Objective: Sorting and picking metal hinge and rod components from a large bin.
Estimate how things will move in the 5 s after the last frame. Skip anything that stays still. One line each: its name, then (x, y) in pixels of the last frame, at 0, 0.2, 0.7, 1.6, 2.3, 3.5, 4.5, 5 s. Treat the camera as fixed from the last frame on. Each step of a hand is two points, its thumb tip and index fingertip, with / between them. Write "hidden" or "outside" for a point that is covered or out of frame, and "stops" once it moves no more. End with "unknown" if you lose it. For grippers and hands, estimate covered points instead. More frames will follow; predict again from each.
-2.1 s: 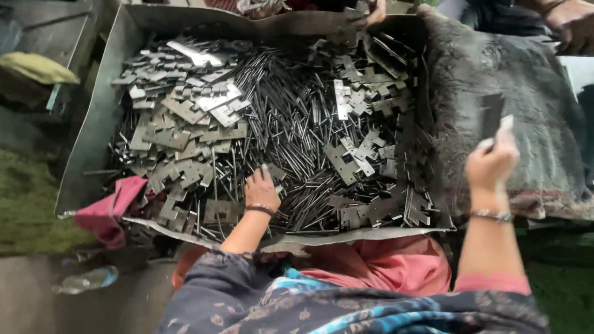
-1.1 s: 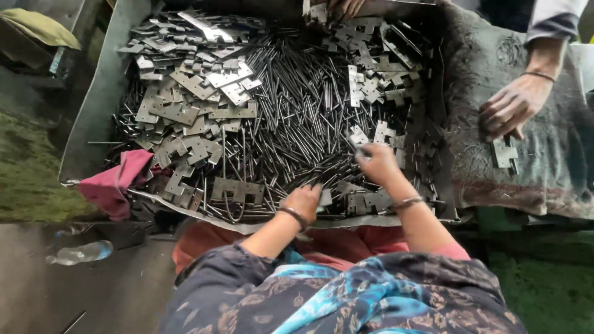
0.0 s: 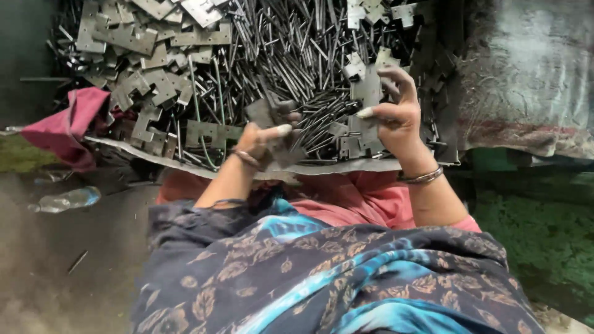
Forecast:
notched steel hinge leaf: (276, 133) (290, 134) (301, 123) hidden (524, 58) hidden hidden hidden
notched steel hinge leaf: (370, 95) (324, 110) (306, 125) hidden (526, 60) hidden hidden hidden
notched steel hinge leaf: hidden hidden hidden (178, 102) (164, 75) (291, 135) (540, 69) (540, 69)
notched steel hinge leaf: hidden hidden hidden hidden (358, 114) (299, 138) (545, 70) (545, 70)
notched steel hinge leaf: hidden hidden hidden hidden hidden hidden (176, 80) (173, 38)
left hand: (290, 131)/(292, 107) (303, 140)/(311, 125) (303, 108)/(317, 108) (187, 108)/(174, 95) (136, 60)/(146, 45) (282, 108)/(297, 110) (183, 104)/(176, 77) (195, 67)/(189, 40)
right hand: (363, 114)/(365, 107) (323, 125)/(322, 106) (320, 148)/(308, 117) unknown

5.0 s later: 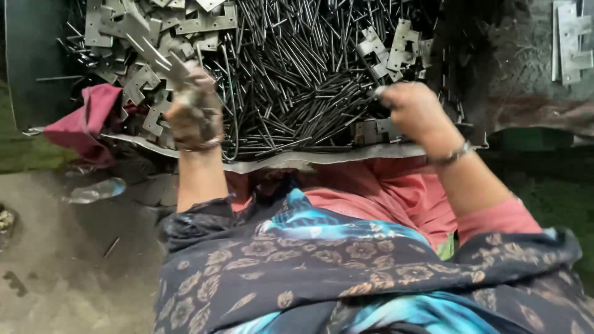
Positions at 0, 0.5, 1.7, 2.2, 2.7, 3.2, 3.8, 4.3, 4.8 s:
notched steel hinge leaf: (156, 54) (316, 79) outside (580, 24) (580, 24) hidden hidden hidden hidden
notched steel hinge leaf: (381, 94) (452, 76) outside (584, 26) (584, 26) hidden hidden hidden hidden
notched steel hinge leaf: hidden hidden hidden (102, 53) (278, 91) (303, 100) (480, 35) (538, 30) (585, 26)
notched steel hinge leaf: hidden (380, 46) (380, 46) (372, 42) (408, 76) (385, 58) (485, 33) (543, 30) (590, 28)
notched steel hinge leaf: hidden hidden hidden hidden hidden hidden hidden (216, 87) (247, 33)
left hand: (185, 79)/(178, 51) (311, 78)/(321, 70) (204, 101)/(197, 71) (83, 35)/(84, 21) (285, 92)/(292, 86) (300, 82)/(306, 75) (204, 81)/(177, 79) (216, 103)/(204, 86) (281, 71)/(275, 54)
right hand: (398, 101)/(384, 93) (471, 105)/(477, 89) outside (367, 54)/(381, 30) (411, 73)/(402, 68) (381, 89)/(395, 52) (476, 77)/(487, 29) (581, 51)/(587, 21) (441, 61)/(432, 40)

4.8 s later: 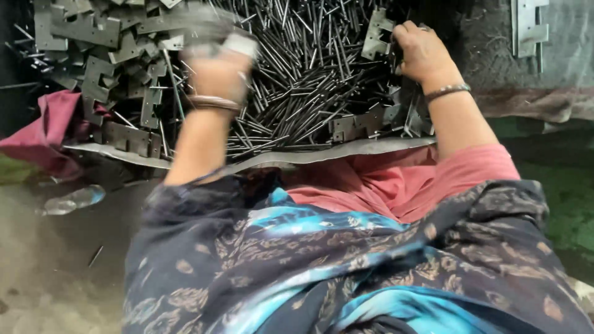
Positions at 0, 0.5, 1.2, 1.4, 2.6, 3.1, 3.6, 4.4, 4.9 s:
notched steel hinge leaf: (209, 32) (275, 71) (280, 80) (471, 17) hidden (534, 26) hidden hidden hidden
notched steel hinge leaf: (399, 51) (459, 64) (298, 81) (474, 17) hidden (538, 27) hidden hidden hidden
notched steel hinge leaf: hidden hidden hidden (139, 56) (116, 104) (270, 115) (277, 112) (578, 2) (547, 24)
notched steel hinge leaf: hidden hidden hidden hidden (370, 71) (357, 72) (333, 95) (582, 2) (550, 25)
left hand: (248, 71)/(240, 54) (269, 75)/(274, 61) (302, 81)/(306, 71) (186, 71)/(168, 63) (122, 120)/(107, 94) (257, 116)/(260, 108) (280, 92)/(295, 85) (186, 118)/(165, 85) (171, 109)/(158, 98)
right hand: (404, 59)/(395, 39) (458, 49)/(473, 38) (300, 113)/(286, 81) (454, 36)/outside (404, 68)/(400, 53) (384, 92)/(376, 73) (339, 82)/(331, 81) (564, 18)/outside (368, 93)/(372, 56)

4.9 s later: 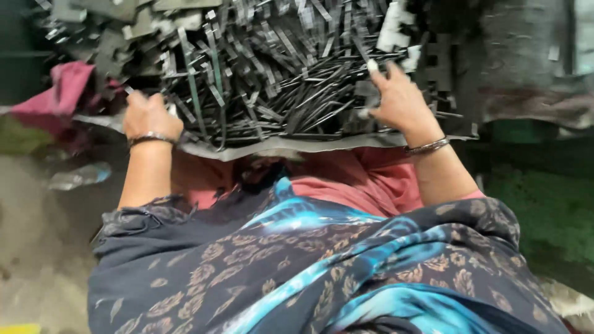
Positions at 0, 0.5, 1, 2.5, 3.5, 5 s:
notched steel hinge leaf: hidden (158, 58) (273, 112) (572, 43) (572, 43) hidden
notched steel hinge leaf: (368, 96) (354, 94) (415, 68) (577, 45) (577, 45) hidden
notched steel hinge leaf: hidden hidden hidden (180, 124) (194, 39) (264, 103)
left hand: (172, 109)/(158, 98) (174, 74)/(153, 44) (270, 118)/(275, 111) (183, 137)/(176, 119) (230, 58)/(208, 10) (268, 94)/(289, 84)
right hand: (372, 101)/(379, 65) (389, 103)/(375, 92) (431, 97)/(440, 68) (543, 60)/(562, 14) (383, 118)/(378, 95) (327, 131)/(306, 119)

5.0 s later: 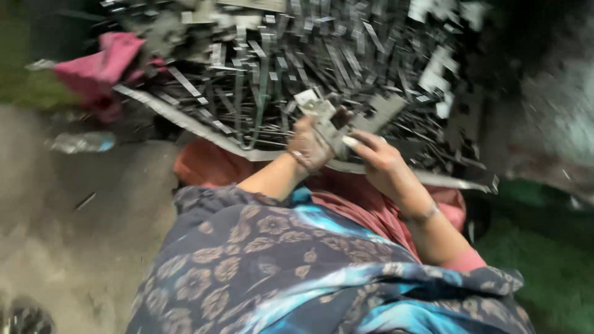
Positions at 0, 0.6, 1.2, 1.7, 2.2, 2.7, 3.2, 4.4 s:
U-shaped bent metal rod: (252, 102) (252, 102) (252, 102) (252, 102) (252, 102) (252, 102) hidden (266, 99)
notched steel hinge leaf: (320, 119) (452, 103) (539, 110) outside outside outside hidden hidden
notched steel hinge leaf: (345, 141) (456, 103) (542, 111) outside outside outside hidden hidden
notched steel hinge leaf: hidden hidden hidden (265, 5) (298, 49) (315, 71) (307, 117) outside
notched steel hinge leaf: (379, 114) (373, 126) (373, 126) (372, 120) (473, 128) (422, 64) (426, 102) outside
left hand: (316, 111)/(338, 105) (227, 29)/(202, 2) (227, 48)/(223, 17) outside (296, 9)/(328, 14) (327, 80)/(330, 60) (300, 90)/(320, 83) (268, 92)/(269, 78)
right hand: (367, 156)/(352, 141) (467, 124)/(460, 102) outside (392, 134)/(379, 118) (475, 117)/(473, 108) (424, 75)/(431, 67) (411, 116)/(418, 103) (593, 113)/outside

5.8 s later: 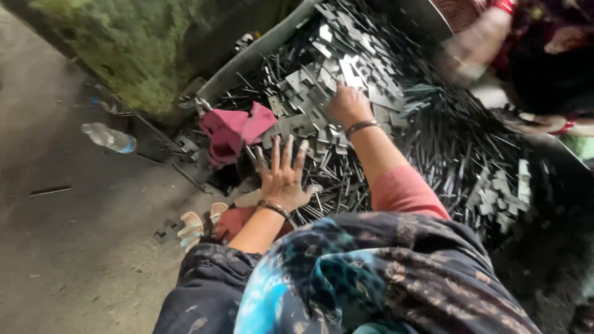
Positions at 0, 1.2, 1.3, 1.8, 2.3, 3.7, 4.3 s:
U-shaped bent metal rod: hidden (401, 95) (394, 106) (386, 172) (530, 268) (514, 286) (473, 305)
heap of steel hinge leaves: (334, 83) (351, 106) (354, 108) (343, 116) (350, 114) stops
left hand: (318, 192)/(306, 143) (322, 174)/(314, 124) (323, 175)/(316, 126) (324, 183)/(325, 139) (313, 174)/(317, 144) (337, 192)/(342, 165) (337, 192)/(339, 165)
right hand: (335, 105)/(342, 95) (389, 119)/(397, 116) (381, 129)/(386, 127) (379, 215)/(394, 193) (498, 266)/(510, 278) (488, 284)/(515, 295) (455, 328)/(487, 323)

